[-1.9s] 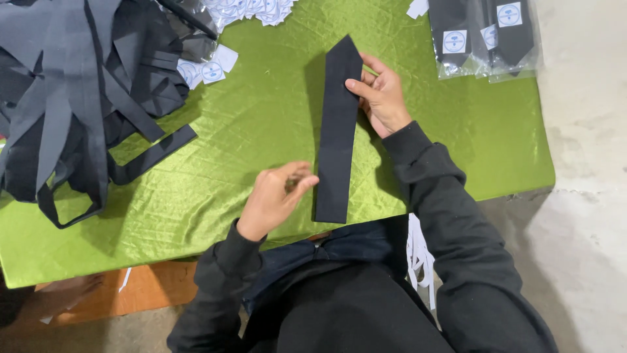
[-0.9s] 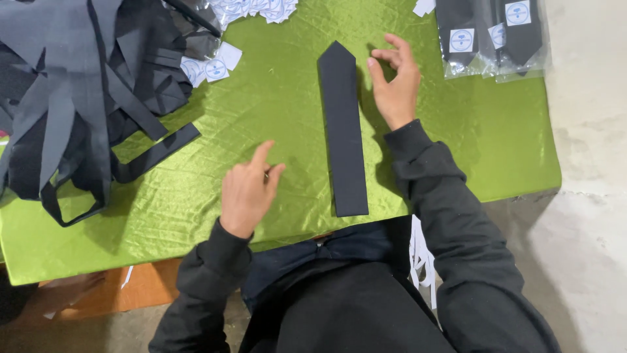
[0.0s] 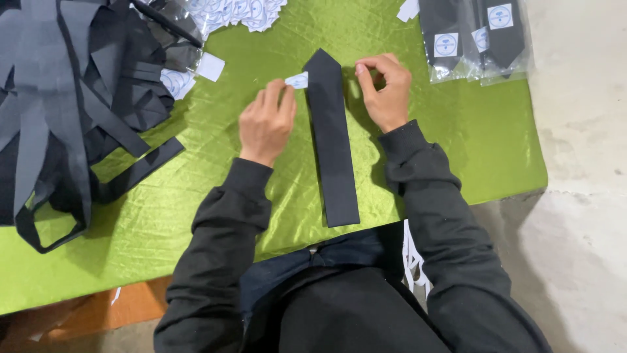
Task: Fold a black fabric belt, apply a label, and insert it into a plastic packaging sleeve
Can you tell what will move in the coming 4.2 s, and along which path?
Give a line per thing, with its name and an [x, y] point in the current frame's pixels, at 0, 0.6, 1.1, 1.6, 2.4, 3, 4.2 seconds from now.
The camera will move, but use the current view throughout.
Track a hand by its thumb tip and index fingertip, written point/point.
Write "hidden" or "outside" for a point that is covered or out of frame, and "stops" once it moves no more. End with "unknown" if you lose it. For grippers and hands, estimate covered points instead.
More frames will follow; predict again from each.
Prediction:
white label with blue logo: [297, 80] [329, 83] stops
left hand: [289, 90]/[286, 88] [327, 98]/[322, 96] [326, 99]/[314, 90] [329, 100]/[314, 91] [332, 105]/[318, 91] [330, 103]/[316, 89] [286, 79]/[294, 85]
right hand: [361, 65]/[356, 67] [338, 85]/[335, 78] [339, 86]/[335, 73] [341, 84]/[338, 70] [341, 84]/[338, 73] [341, 85]/[339, 74] outside

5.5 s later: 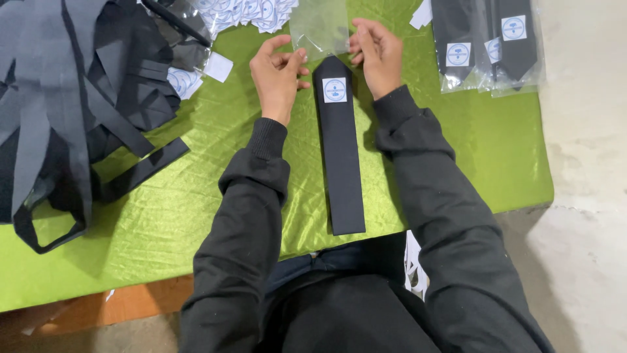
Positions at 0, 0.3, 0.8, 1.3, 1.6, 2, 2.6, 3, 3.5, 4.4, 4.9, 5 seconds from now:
white label with blue logo: [335, 90] [335, 92] [332, 96] [332, 103] [336, 94] stops
clear plastic sleeve: [319, 25] [320, 26] [318, 25] [322, 32] [330, 32] [322, 36] [316, 39] [321, 38] [320, 37] [312, 40] stops
left hand: [303, 52]/[290, 37] [303, 49]/[291, 37] [301, 50]/[291, 41] [307, 56]/[299, 46] [315, 70]/[309, 58] [321, 82]/[316, 63] [316, 87]/[314, 49] [304, 82]/[305, 45] [308, 83]/[309, 46] [310, 91]/[305, 36] [314, 66]/[308, 41] [329, 77]/[311, 42]
right hand: [362, 31]/[352, 23] [339, 83]/[354, 70] [337, 83]/[350, 88] [335, 92]/[356, 59] [342, 82]/[362, 56] [340, 81]/[359, 52] [339, 81]/[342, 63] [337, 82]/[342, 62] [342, 77]/[355, 50] [343, 77]/[361, 52] [341, 80]/[356, 56] [341, 78]/[356, 56]

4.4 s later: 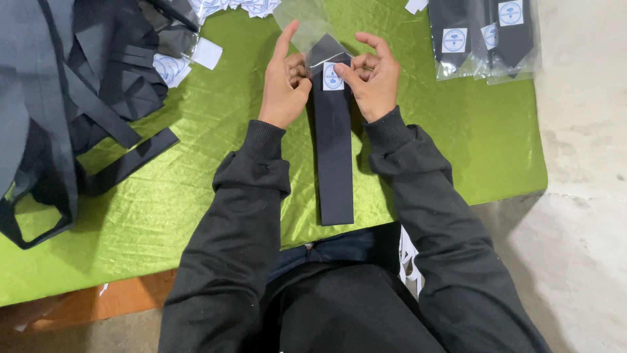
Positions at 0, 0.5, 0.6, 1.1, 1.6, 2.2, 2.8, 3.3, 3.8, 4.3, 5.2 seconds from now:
black folded fabric tie: [333, 131] [332, 133] [331, 133] [329, 131] [329, 131] [327, 133] [326, 124] [325, 114] [326, 107] [329, 97] [324, 80]
white label with blue logo: [333, 76] [332, 79] [331, 78] [326, 78] [324, 74] [320, 75] [316, 66] [315, 56] [316, 44] [319, 35] [313, 19]
left hand: [303, 79]/[297, 20] [307, 52]/[300, 26] [322, 63]/[303, 27] [314, 61]/[296, 22] [317, 68]/[267, 33] [313, 66]/[305, 38] [322, 67]/[309, 39] [324, 69]/[308, 41] [323, 69]/[304, 41] [325, 70]/[313, 42] [323, 69]/[303, 39]
right hand: [337, 64]/[356, 37] [334, 67]/[350, 42] [335, 65]/[350, 42] [326, 76]/[341, 37] [319, 83]/[346, 30] [319, 85]/[345, 31] [323, 89]/[352, 26] [320, 98]/[350, 29] [322, 90]/[351, 27] [320, 96]/[347, 31] [320, 105]/[342, 34]

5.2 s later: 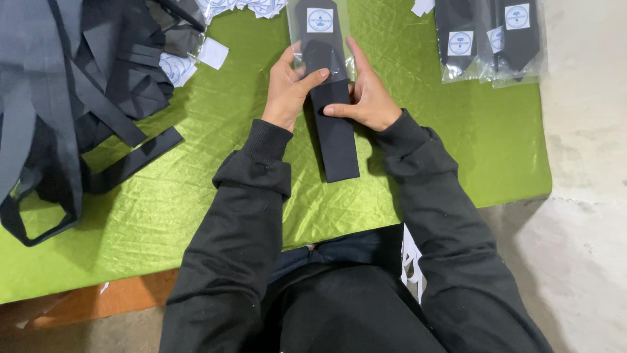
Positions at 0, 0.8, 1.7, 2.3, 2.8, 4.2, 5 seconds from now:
black folded fabric tie: [329, 81] [322, 55] [319, 23] [313, 24] [313, 14] [309, 86] [311, 79]
white label with blue logo: [319, 21] [312, 3] hidden hidden hidden [370, 83] [364, 76]
clear plastic sleeve: [318, 24] [315, 21] [316, 18] [310, 17] [311, 14] [312, 82] [314, 76]
left hand: [328, 70]/[309, 40] [325, 68]/[303, 38] [325, 68]/[302, 36] [320, 66]/[296, 37] [320, 66]/[298, 39] [227, 76]/[191, 46] [259, 89]/[252, 57]
right hand: [325, 107]/[348, 36] [327, 108]/[349, 35] [333, 86]/[357, 31] [327, 116]/[334, 44] [328, 91]/[342, 46] [396, 43]/[397, 60] [256, 87]/[252, 54]

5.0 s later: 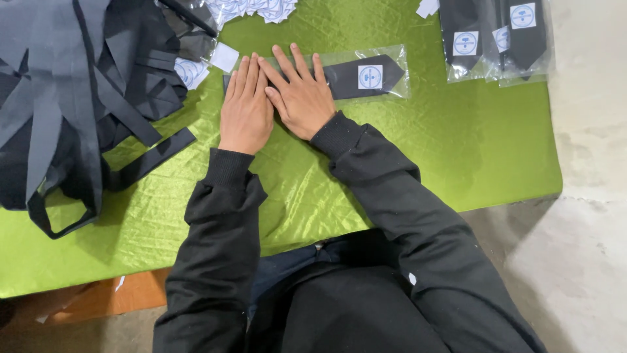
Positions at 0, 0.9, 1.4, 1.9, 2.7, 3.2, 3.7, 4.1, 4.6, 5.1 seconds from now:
black folded fabric tie: [318, 80] [317, 84] [306, 85] [318, 82] [315, 83] [315, 84] [314, 84] [309, 83] [315, 85] [318, 85]
clear plastic sleeve: [321, 77] [318, 81] [306, 82] [320, 80] [318, 81] [318, 81] [316, 82] [313, 80] [317, 83] [320, 83]
left hand: [268, 92]/[261, 61] [272, 93]/[264, 63] [273, 93]/[265, 65] [269, 93]/[261, 62] [273, 94]/[265, 66] [272, 94]/[264, 66] [272, 93]/[264, 64] [265, 95]/[256, 61] [227, 82]/[223, 74] [307, 93]/[302, 65]
right hand: [265, 89]/[262, 57] [359, 69]/[362, 40] [313, 77]/[305, 51] [261, 91]/[257, 59] [282, 90]/[280, 58] [283, 91]/[281, 60] [344, 80]/[348, 47] [395, 69]/[399, 42] [393, 71]/[395, 56] [354, 83]/[350, 54]

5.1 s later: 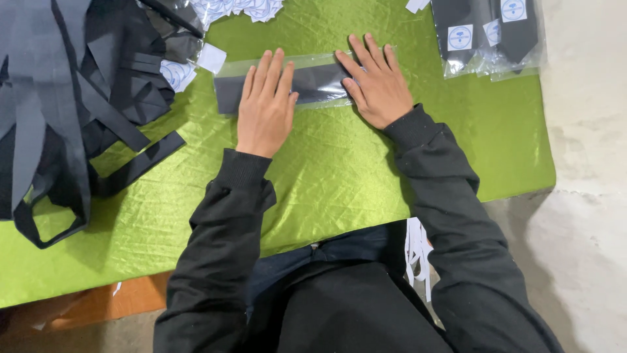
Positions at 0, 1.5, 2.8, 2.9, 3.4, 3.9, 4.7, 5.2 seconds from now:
black folded fabric tie: [307, 83] [311, 84] [304, 62] [303, 62] [310, 78] [314, 83] [319, 92] [312, 81]
white label with blue logo: hidden [368, 77] [366, 56] [366, 56] [368, 79] hidden hidden hidden
clear plastic sleeve: [309, 81] [313, 83] [308, 58] [307, 58] [311, 72] [318, 86] [319, 95] [313, 75]
left hand: [296, 92]/[290, 63] [205, 73]/[200, 64] [223, 75]/[205, 65] [226, 70]/[209, 64] [224, 82]/[223, 77] [199, 95]/[218, 84] [222, 83]/[220, 93] [210, 79]/[217, 78]
right hand: [343, 80]/[338, 51] [386, 54]/[394, 35] [398, 46]/[415, 21] [393, 50]/[409, 22] [391, 56]/[410, 18] [437, 40]/[422, 45] [379, 63]/[394, 72] [415, 44]/[412, 50]

